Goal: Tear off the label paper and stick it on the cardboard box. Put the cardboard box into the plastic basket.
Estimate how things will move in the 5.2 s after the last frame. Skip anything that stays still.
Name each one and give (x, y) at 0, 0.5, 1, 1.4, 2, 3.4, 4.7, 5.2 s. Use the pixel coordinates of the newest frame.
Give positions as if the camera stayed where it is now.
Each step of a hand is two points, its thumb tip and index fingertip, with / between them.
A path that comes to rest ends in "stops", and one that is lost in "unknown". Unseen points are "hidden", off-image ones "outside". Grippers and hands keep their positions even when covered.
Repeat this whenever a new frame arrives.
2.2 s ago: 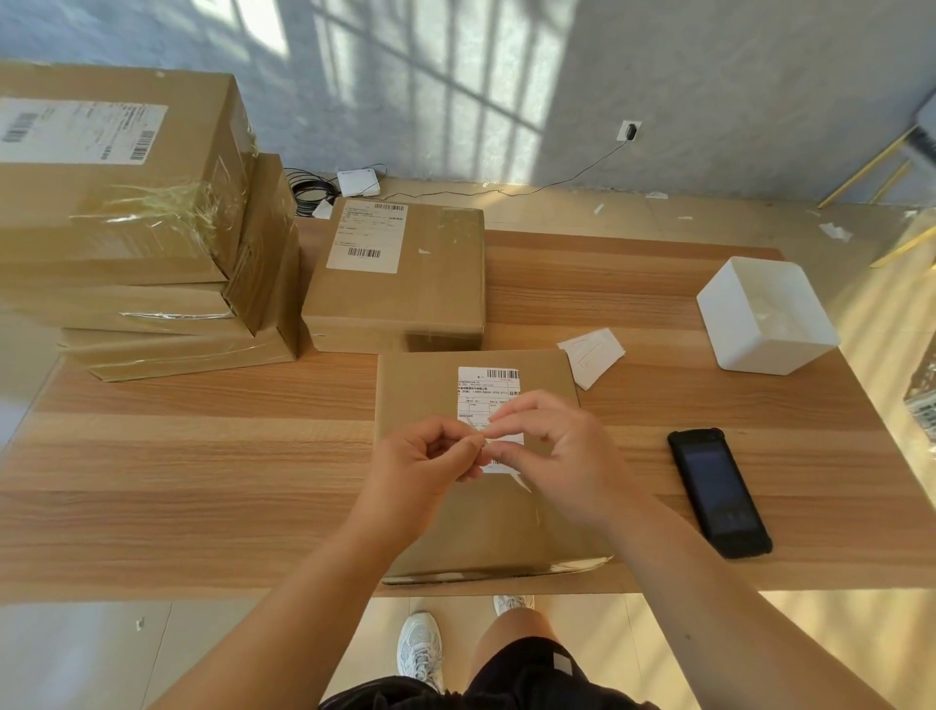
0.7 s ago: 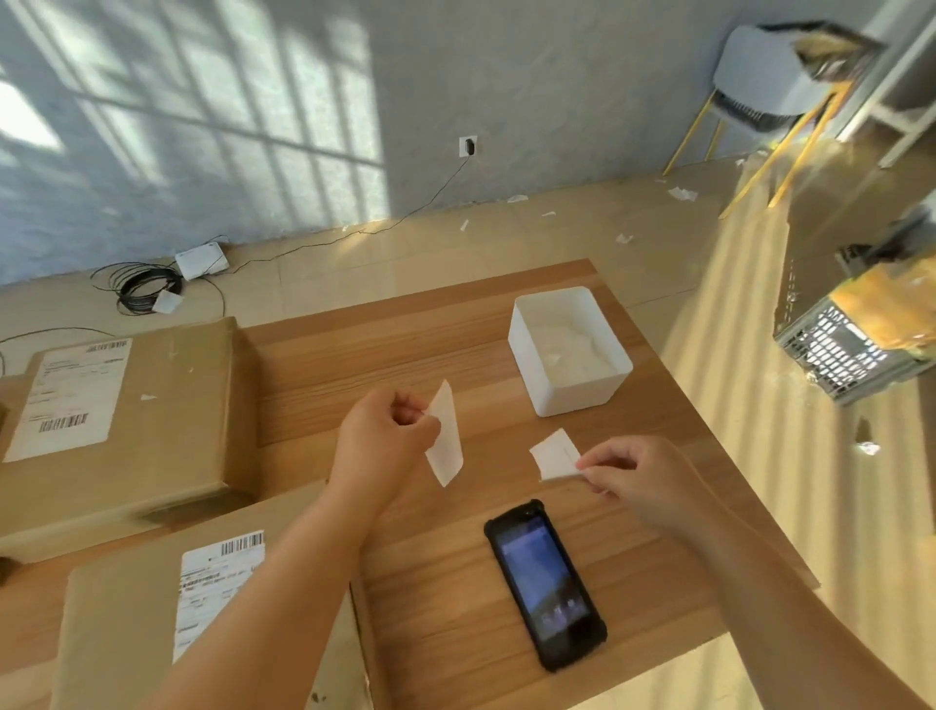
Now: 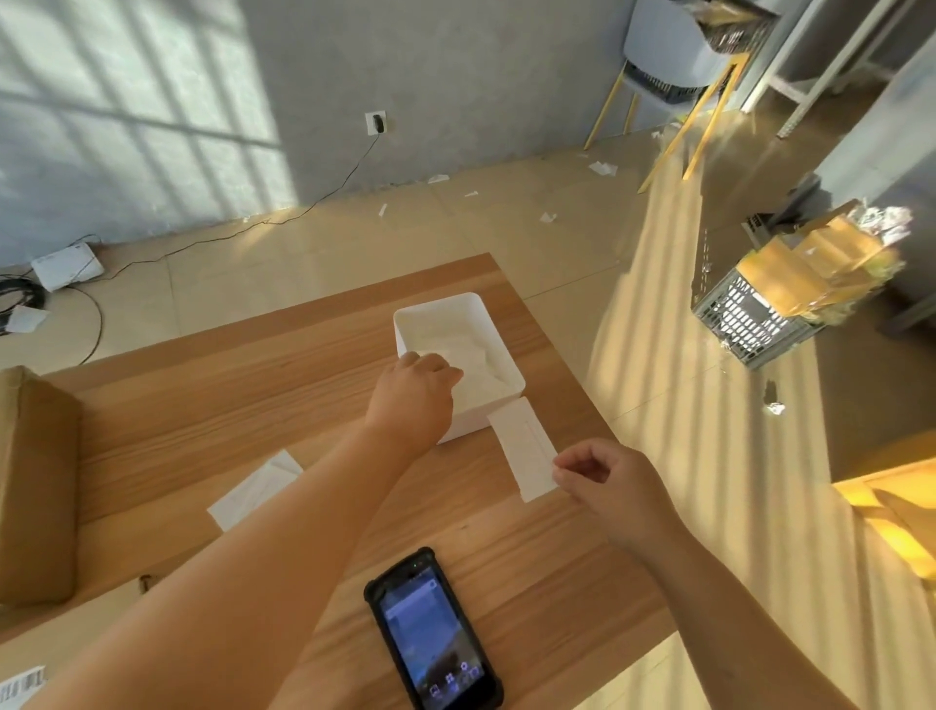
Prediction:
white label sticker with red outline: (525, 448) (430, 467) (220, 695) outside outside outside hidden hidden
left hand: (439, 381)/(457, 369) (431, 500)/(437, 508) outside outside outside outside unknown
right hand: (553, 473)/(552, 465) (467, 504)/(466, 493) (233, 654)/(240, 610) outside outside outside outside unknown

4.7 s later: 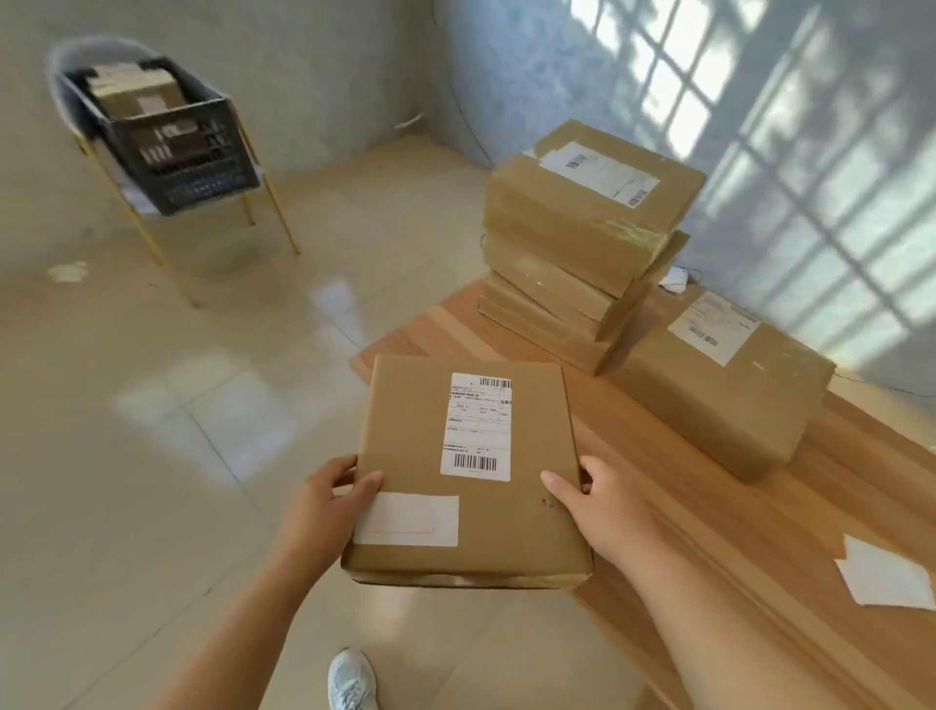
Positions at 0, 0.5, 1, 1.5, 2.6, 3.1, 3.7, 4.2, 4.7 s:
cardboard box with centered shipping label: (468, 468) (201, 373) (130, 245) (46, 175) (76, 72) (122, 88) (168, 123) (163, 137) (163, 137)
left hand: (377, 469)/(375, 455) (86, 392)/(94, 383) (26, 244)/(24, 241) outside outside (53, 47)/(63, 45) (105, 88)/(119, 89) (96, 87)/(105, 93) (98, 74)/(111, 82)
right hand: (541, 469)/(551, 470) (265, 352)/(277, 352) (178, 222)/(189, 227) (85, 153)/(101, 149) (71, 73)/(98, 65) (90, 72)/(130, 80) (122, 108)/(143, 114) (107, 97)/(129, 107) (100, 78)/(123, 90)

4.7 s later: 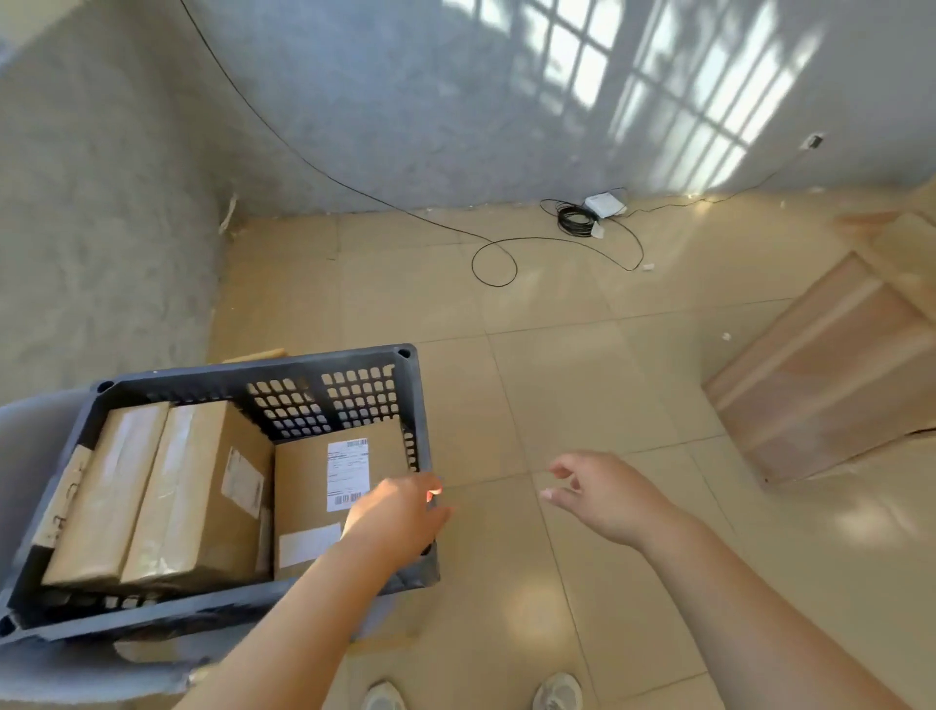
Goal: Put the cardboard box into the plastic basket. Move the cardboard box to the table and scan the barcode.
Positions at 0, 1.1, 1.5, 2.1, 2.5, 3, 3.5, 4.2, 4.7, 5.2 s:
left hand: (449, 496)/(442, 487) (904, 383)/(880, 374) outside outside outside outside outside outside outside outside
right hand: (540, 488)/(547, 466) outside outside outside outside outside outside outside outside outside

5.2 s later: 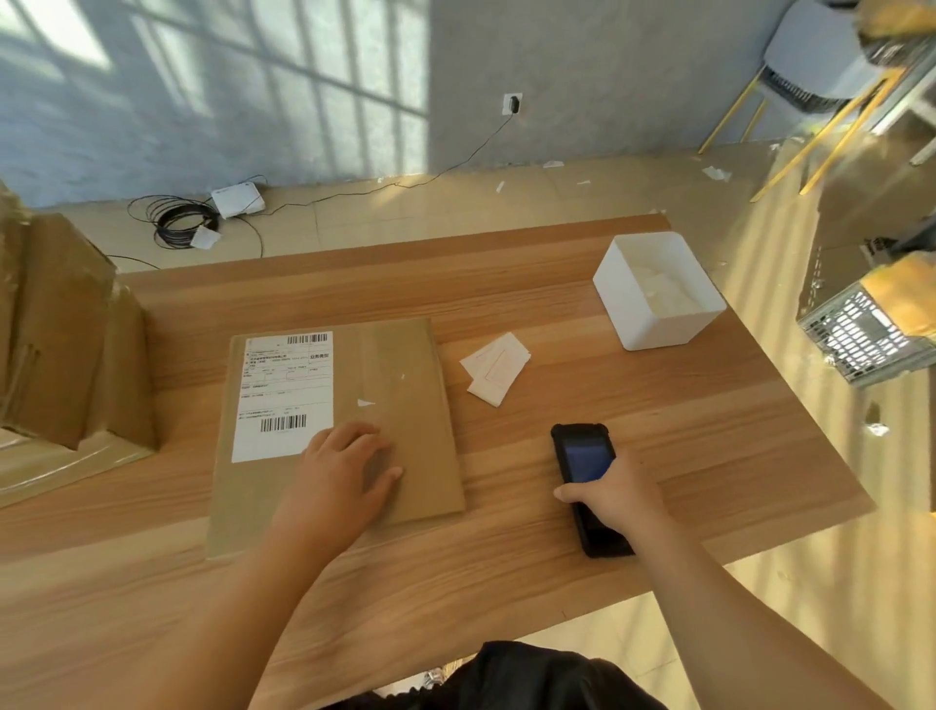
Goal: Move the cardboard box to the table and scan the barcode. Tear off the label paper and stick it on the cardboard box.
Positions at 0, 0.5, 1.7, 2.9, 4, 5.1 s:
white label sticker with red outline: (500, 370) (500, 370) (500, 370) (500, 370) (523, 373) (462, 395)
black handheld barcode scanner: (592, 489) (443, 419) (531, 444) (611, 482) stops
left hand: (399, 470)/(388, 450) (274, 509)/(243, 478) (334, 480)/(319, 453) (406, 441)/(381, 395) (410, 436)/(380, 392) (395, 416)/(408, 417)
right hand: (545, 494)/(601, 466) (419, 468)/(449, 378) (494, 467)/(546, 425) (498, 382)/(518, 388) (542, 392)/(538, 383) (473, 377)/(465, 377)

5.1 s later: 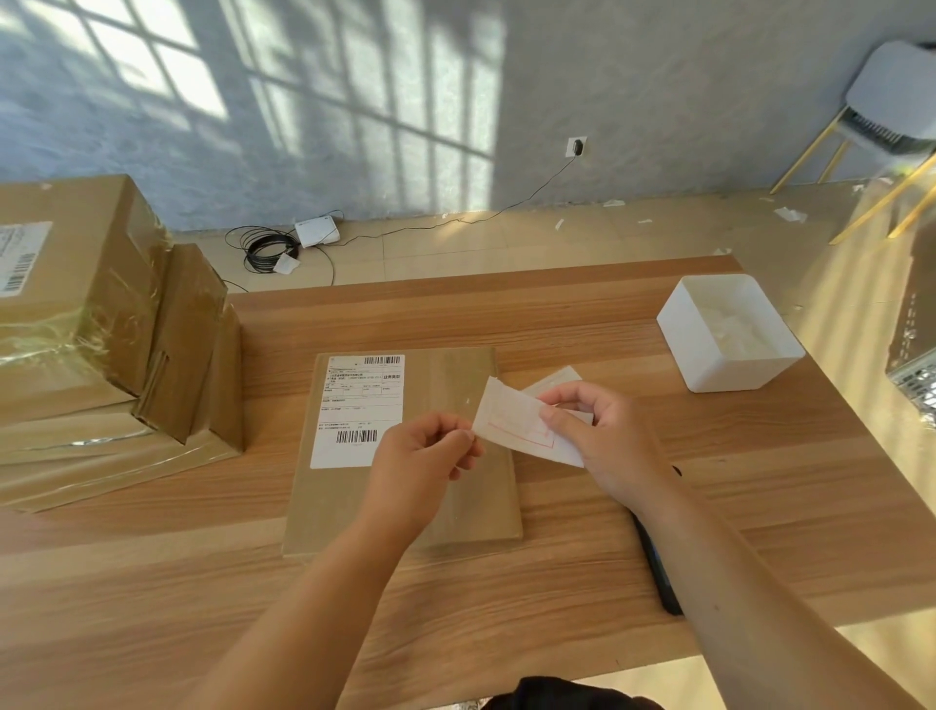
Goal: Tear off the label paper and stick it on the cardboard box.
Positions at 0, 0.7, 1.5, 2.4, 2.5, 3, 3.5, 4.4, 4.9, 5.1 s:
white label sticker with red outline: (529, 423) (511, 433) (537, 424) (756, 389) (787, 387) (841, 376) (799, 359) (531, 436) (376, 481) (361, 494)
white label backing paper: hidden hidden (472, 417) (639, 343) (684, 305) (745, 296) (801, 288) hidden hidden hidden
left hand: (466, 438)/(479, 439) (484, 434)/(496, 440) (437, 434)/(443, 440) (625, 351)/(628, 346) (672, 323)/(679, 323) (742, 320)/(747, 324) (794, 357)/(792, 371) (490, 447)/(501, 432) (321, 474)/(310, 464) (309, 489)/(304, 494)
right hand: (541, 407)/(534, 406) (542, 404)/(544, 399) (570, 414)/(559, 419) (783, 413)/(775, 401) (808, 405)/(802, 392) (872, 399)/(867, 384) (831, 392)/(826, 366) (569, 413)/(566, 424) (399, 477)/(397, 481) (381, 490)/(381, 493)

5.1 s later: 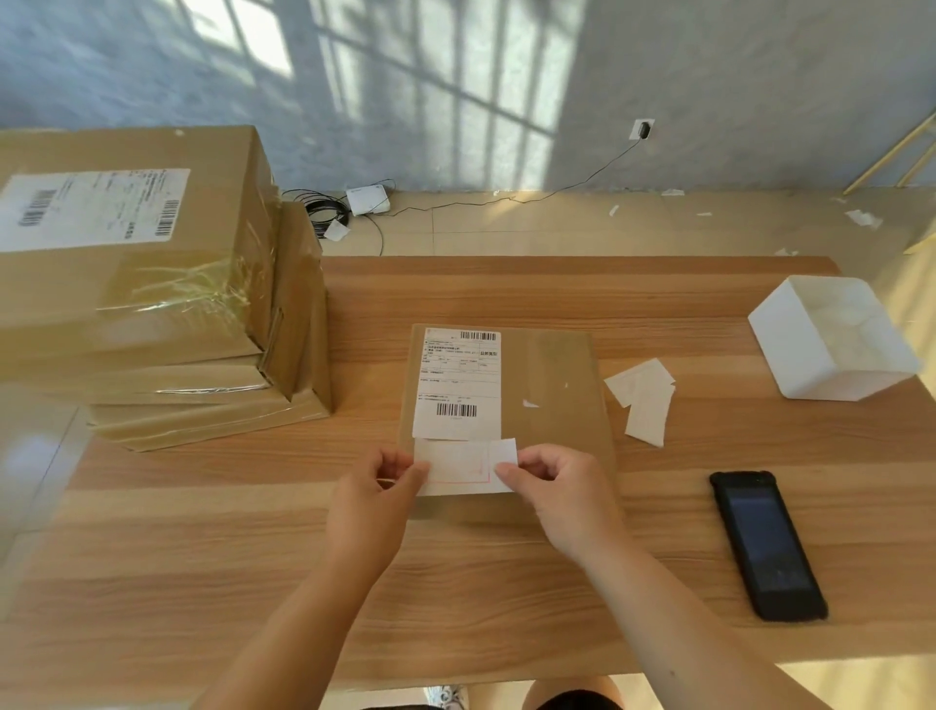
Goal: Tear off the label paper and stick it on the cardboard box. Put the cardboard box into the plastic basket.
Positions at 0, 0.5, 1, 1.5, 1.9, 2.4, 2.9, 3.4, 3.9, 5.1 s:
cardboard box with corner shipping label: (506, 423) (506, 423) (506, 423) (506, 423) (506, 423) (514, 435) (462, 498) outside outside outside
left hand: (425, 458)/(420, 463) (417, 464)/(403, 455) (416, 468)/(398, 468) (421, 483)/(416, 445) (407, 450)/(395, 429) (433, 455)/(411, 431) (360, 623)/(322, 583) outside outside unknown
right hand: (497, 466)/(497, 469) (485, 471)/(505, 466) (488, 474)/(506, 463) (491, 483)/(494, 448) (573, 445)/(603, 420) (590, 441)/(596, 434) (551, 501)/(559, 461) outside/(119, 667) outside outside

